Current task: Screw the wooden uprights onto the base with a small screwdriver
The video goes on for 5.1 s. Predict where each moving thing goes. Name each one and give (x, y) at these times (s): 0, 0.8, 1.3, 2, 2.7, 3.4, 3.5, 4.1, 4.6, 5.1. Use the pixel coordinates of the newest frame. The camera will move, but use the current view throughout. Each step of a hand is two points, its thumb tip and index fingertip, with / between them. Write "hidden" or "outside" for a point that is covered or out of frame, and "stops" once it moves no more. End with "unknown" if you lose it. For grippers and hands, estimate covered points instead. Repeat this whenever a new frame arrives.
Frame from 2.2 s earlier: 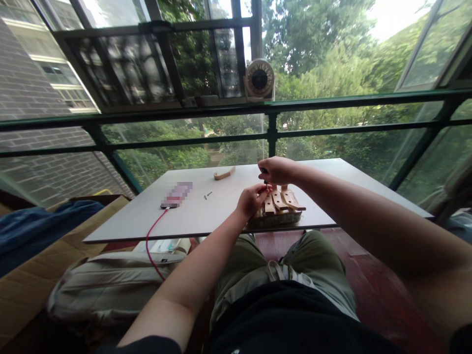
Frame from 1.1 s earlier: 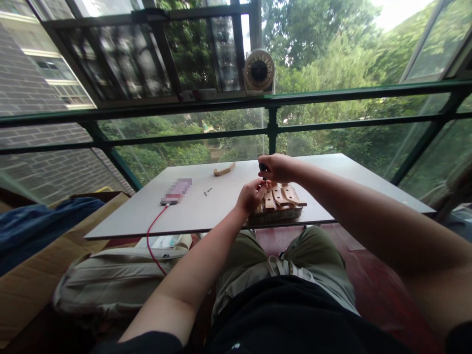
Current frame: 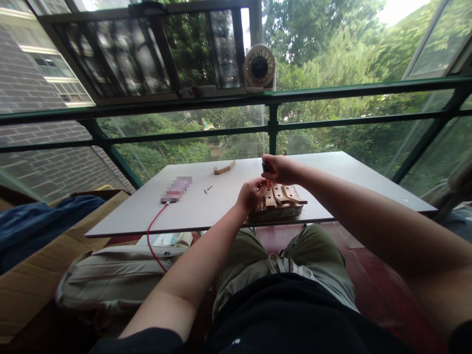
right hand: (264, 177)/(264, 169) (266, 172)/(263, 165) (267, 168)/(262, 166) (261, 166)/(267, 167) (262, 166)/(259, 167) (259, 166)/(268, 165) (259, 166)/(268, 165) (266, 169)/(261, 167) (259, 170)/(264, 167) (262, 170)/(259, 164)

